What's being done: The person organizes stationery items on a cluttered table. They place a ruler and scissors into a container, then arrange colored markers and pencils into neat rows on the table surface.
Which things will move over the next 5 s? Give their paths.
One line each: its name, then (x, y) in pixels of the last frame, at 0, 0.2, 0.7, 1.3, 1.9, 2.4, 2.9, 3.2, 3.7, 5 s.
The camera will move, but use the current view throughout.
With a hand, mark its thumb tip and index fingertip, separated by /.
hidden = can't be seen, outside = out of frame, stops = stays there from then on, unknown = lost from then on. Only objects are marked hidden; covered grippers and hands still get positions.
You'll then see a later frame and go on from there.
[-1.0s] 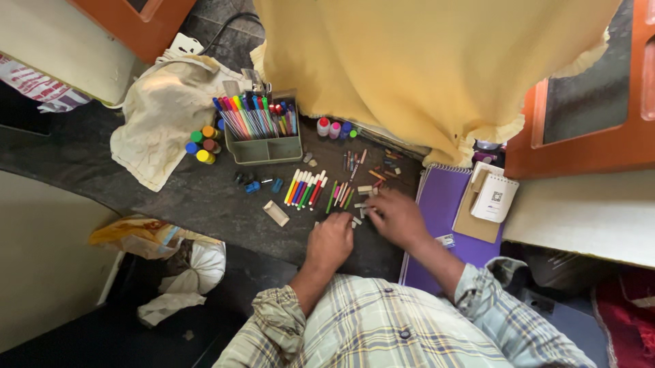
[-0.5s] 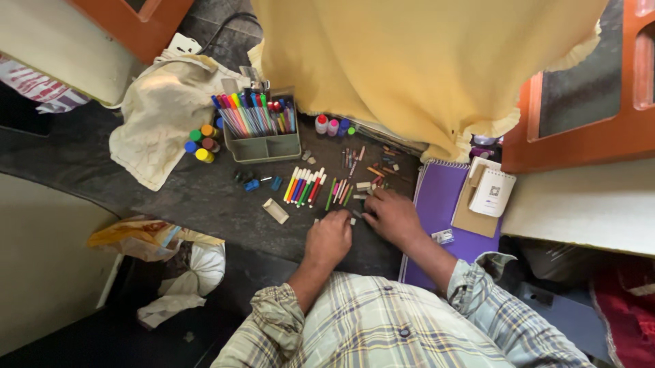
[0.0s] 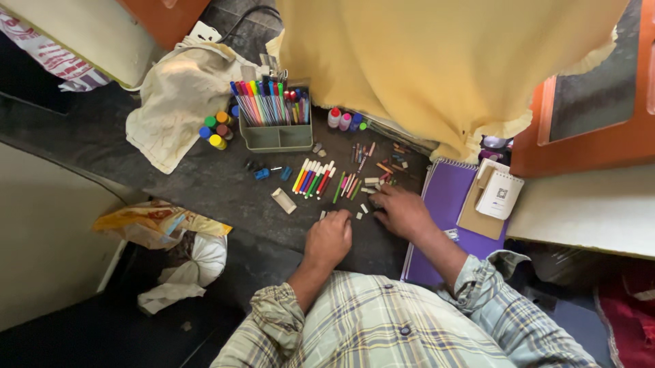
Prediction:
short whitish chalk piece: (364, 209) (364, 209) hidden hidden (353, 214) (342, 218) (344, 223) (348, 216) (347, 220) (341, 218)
left hand: (349, 222)/(348, 217) (347, 224)/(346, 218) (326, 221)/(326, 213) (344, 226)/(344, 221) (345, 217)/(347, 216) (341, 219)/(345, 225) (342, 221)/(353, 224) (337, 221)/(345, 222) (338, 234)/(340, 226) (335, 230)/(335, 223)
right hand: (376, 216)/(374, 199) (372, 214)/(374, 202) (347, 230)/(352, 218) (375, 220)/(367, 202) (355, 222)/(356, 209) (346, 229)/(340, 212) (349, 231)/(342, 216) (351, 224)/(350, 211) (348, 232)/(351, 219) (342, 227)/(347, 215)

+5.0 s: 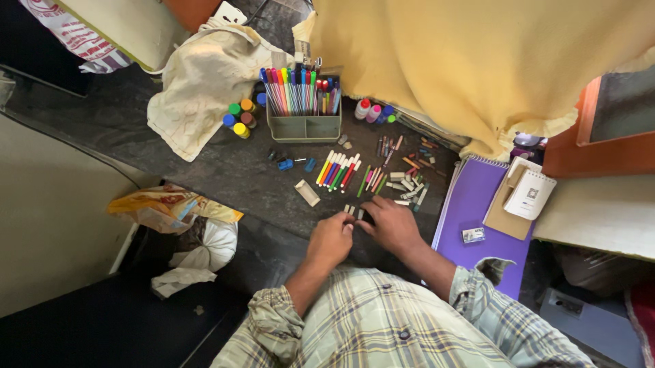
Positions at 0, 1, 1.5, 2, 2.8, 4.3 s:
left hand: (352, 225)/(352, 218) (344, 220)/(342, 208) (345, 220)/(342, 208) (367, 224)/(364, 215) (366, 227)/(364, 220) (357, 216)/(358, 219)
right hand: (360, 223)/(365, 210) (355, 221)/(358, 209) (362, 222)/(365, 208) (405, 203)/(406, 191) (392, 182)/(393, 176) (383, 193)/(390, 182)

